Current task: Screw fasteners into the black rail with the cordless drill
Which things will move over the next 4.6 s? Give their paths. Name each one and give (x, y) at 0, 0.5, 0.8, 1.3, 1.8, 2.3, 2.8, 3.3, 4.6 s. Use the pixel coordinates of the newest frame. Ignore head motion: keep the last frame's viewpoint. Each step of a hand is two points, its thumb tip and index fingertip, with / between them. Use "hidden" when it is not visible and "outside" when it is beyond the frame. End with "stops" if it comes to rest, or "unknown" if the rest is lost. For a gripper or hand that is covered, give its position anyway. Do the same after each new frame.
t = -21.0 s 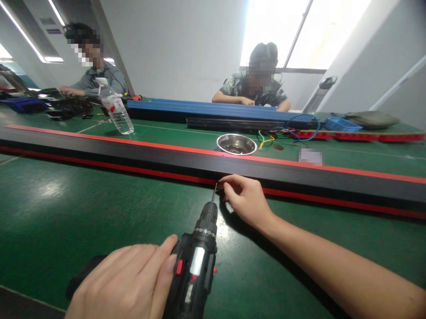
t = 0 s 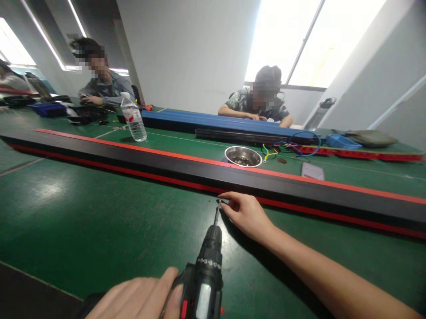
black and red cordless drill: hidden hidden hidden (200, 276) (200, 277) (200, 277) (201, 277) (205, 268) hidden
small metal screw: (219, 201) (209, 200) (215, 199) (225, 197) (225, 197) (225, 197) (225, 197) (224, 194) hidden
right hand: (222, 204)/(217, 198) (211, 200)/(207, 200) (221, 197)/(217, 200) (227, 193)/(226, 198) (226, 193)/(224, 198) (227, 192)/(224, 200) (229, 191)/(223, 195) (240, 187)/(235, 194) (236, 162)/(234, 161)

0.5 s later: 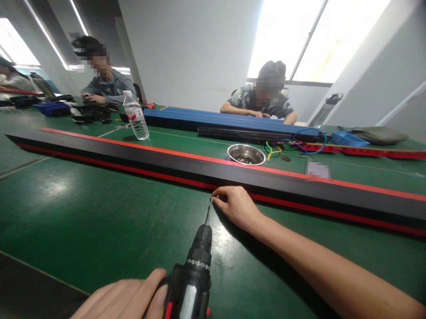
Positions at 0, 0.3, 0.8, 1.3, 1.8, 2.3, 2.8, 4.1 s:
black and red cordless drill: hidden hidden (204, 275) (204, 275) (204, 275) (204, 275) (208, 267) hidden
small metal screw: (212, 198) (218, 198) (228, 196) (228, 196) (228, 196) (228, 195) (227, 192) hidden
right hand: (214, 198)/(210, 198) (224, 196)/(220, 199) (230, 192)/(229, 197) (229, 192)/(227, 197) (230, 191)/(227, 199) (232, 189)/(226, 194) (243, 186)/(238, 193) (238, 160)/(237, 159)

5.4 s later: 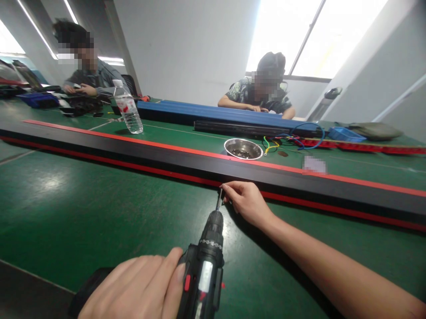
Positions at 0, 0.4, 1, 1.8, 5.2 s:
right hand: (222, 185)/(219, 195) (222, 187)/(216, 193) (222, 186)/(219, 197) (234, 184)/(228, 185) (228, 196)/(219, 191)

